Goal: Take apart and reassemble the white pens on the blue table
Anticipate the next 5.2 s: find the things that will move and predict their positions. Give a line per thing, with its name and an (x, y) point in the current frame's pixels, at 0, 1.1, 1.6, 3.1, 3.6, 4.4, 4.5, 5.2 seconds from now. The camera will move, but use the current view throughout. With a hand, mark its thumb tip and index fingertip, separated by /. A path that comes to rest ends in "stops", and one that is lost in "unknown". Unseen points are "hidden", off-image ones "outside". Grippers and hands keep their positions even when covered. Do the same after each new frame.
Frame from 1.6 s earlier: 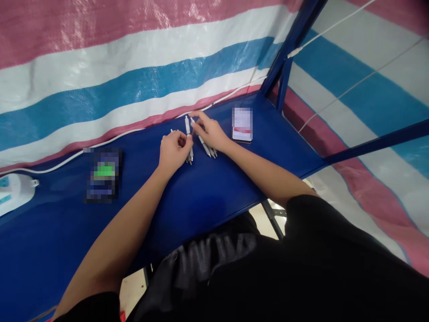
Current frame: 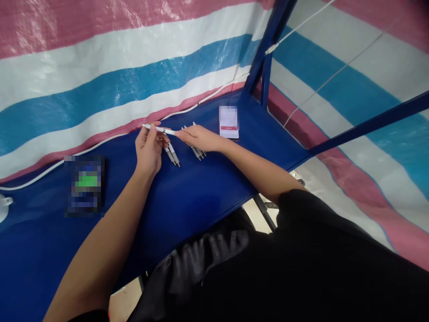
white pen with grey grip: (163, 130) (159, 132) (162, 131) (183, 120) (184, 124) stops
left hand: (152, 120)/(159, 125) (143, 113)/(153, 122) (152, 115)/(158, 125) (177, 133)/(176, 133) (179, 136)/(180, 137) stops
right hand: (172, 131)/(185, 142) (166, 131)/(176, 146) (176, 132)/(179, 137) (186, 104)/(190, 105) (186, 105)/(193, 104) (186, 104)/(196, 103) (185, 102)/(196, 101) (196, 91)/(207, 99)

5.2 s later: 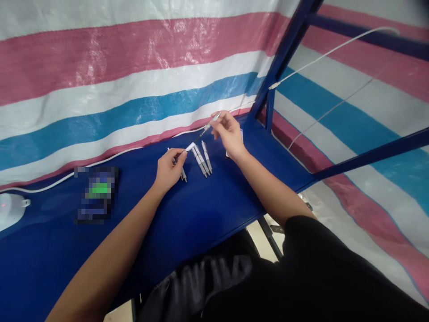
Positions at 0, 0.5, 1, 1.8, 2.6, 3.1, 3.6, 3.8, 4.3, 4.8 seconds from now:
white pen with grey grip: (194, 144) (193, 143) (193, 143) (192, 142) (194, 148) (193, 149) (191, 149) (191, 149) (175, 151) (183, 148)
left hand: (186, 153)/(187, 155) (186, 151)/(187, 156) (185, 150)/(186, 154) (184, 152)/(186, 155) (185, 152)/(187, 154) (185, 152)/(186, 152) (186, 151)/(187, 153) (185, 152)/(186, 153) (166, 137)/(165, 138) (184, 132)/(173, 128)
right hand: (208, 117)/(217, 123) (209, 117)/(218, 122) (207, 118)/(218, 124) (206, 120)/(216, 125) (200, 139)/(207, 140) (200, 135)/(209, 144) (198, 140)/(208, 145) (198, 137)/(213, 149) (183, 160)/(197, 166) (195, 132)/(202, 148)

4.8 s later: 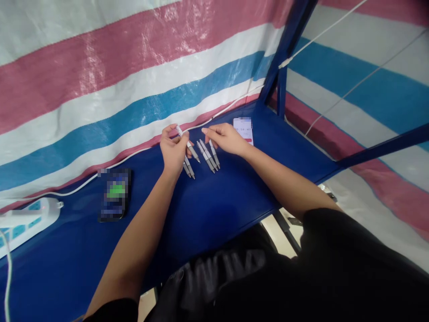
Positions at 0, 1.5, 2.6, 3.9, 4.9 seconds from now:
white pen with grey grip: (188, 144) (194, 147) (196, 148) (194, 149) (197, 151)
left hand: (188, 128)/(177, 124) (197, 133)/(185, 126) (197, 135)/(188, 129) (193, 131)/(185, 130) (194, 134)/(187, 133)
right hand: (198, 127)/(207, 143) (197, 141)/(204, 147) (194, 152)/(193, 139) (194, 143)/(198, 141) (191, 146)/(201, 148)

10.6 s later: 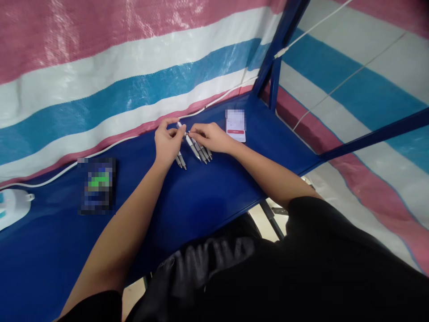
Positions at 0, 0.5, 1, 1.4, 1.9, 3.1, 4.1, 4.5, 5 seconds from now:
white pen with grey grip: (182, 161) (182, 161) (182, 161) (182, 161) (182, 161) (180, 129) (175, 127) (178, 123) (182, 124)
left hand: (186, 124)/(178, 122) (186, 124)/(177, 119) (185, 123)/(178, 123) (185, 123)/(179, 124) (187, 134)/(184, 127) (168, 113)/(164, 111) (170, 107)/(173, 107) (174, 105)/(174, 115) (173, 117)/(168, 122)
right hand: (187, 134)/(194, 139) (188, 136)/(193, 140) (189, 137)/(194, 141) (189, 137)/(194, 141) (189, 137)/(194, 141) (178, 138)/(190, 145) (179, 127)/(198, 141) (180, 133)/(198, 141) (190, 119)/(198, 122)

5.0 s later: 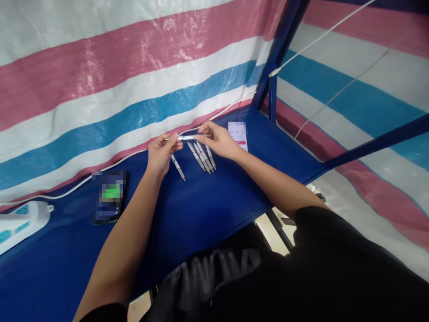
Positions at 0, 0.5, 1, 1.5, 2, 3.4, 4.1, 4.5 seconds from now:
white pen with grey grip: (187, 138) (189, 140) (186, 141) (195, 136) (195, 132) (196, 135) (191, 139) (189, 142)
left hand: (179, 131)/(174, 136) (178, 136)/(173, 140) (179, 136)/(174, 141) (190, 145)/(188, 144) (189, 144)/(189, 144) (191, 143)/(190, 145) (185, 140)/(184, 143) (183, 140)/(181, 142)
right hand: (195, 133)/(202, 135) (197, 142)/(205, 135) (196, 134)/(209, 144) (205, 118)/(209, 120) (212, 109)/(217, 109) (203, 124)/(207, 123) (199, 133)/(205, 136) (194, 142)/(203, 143)

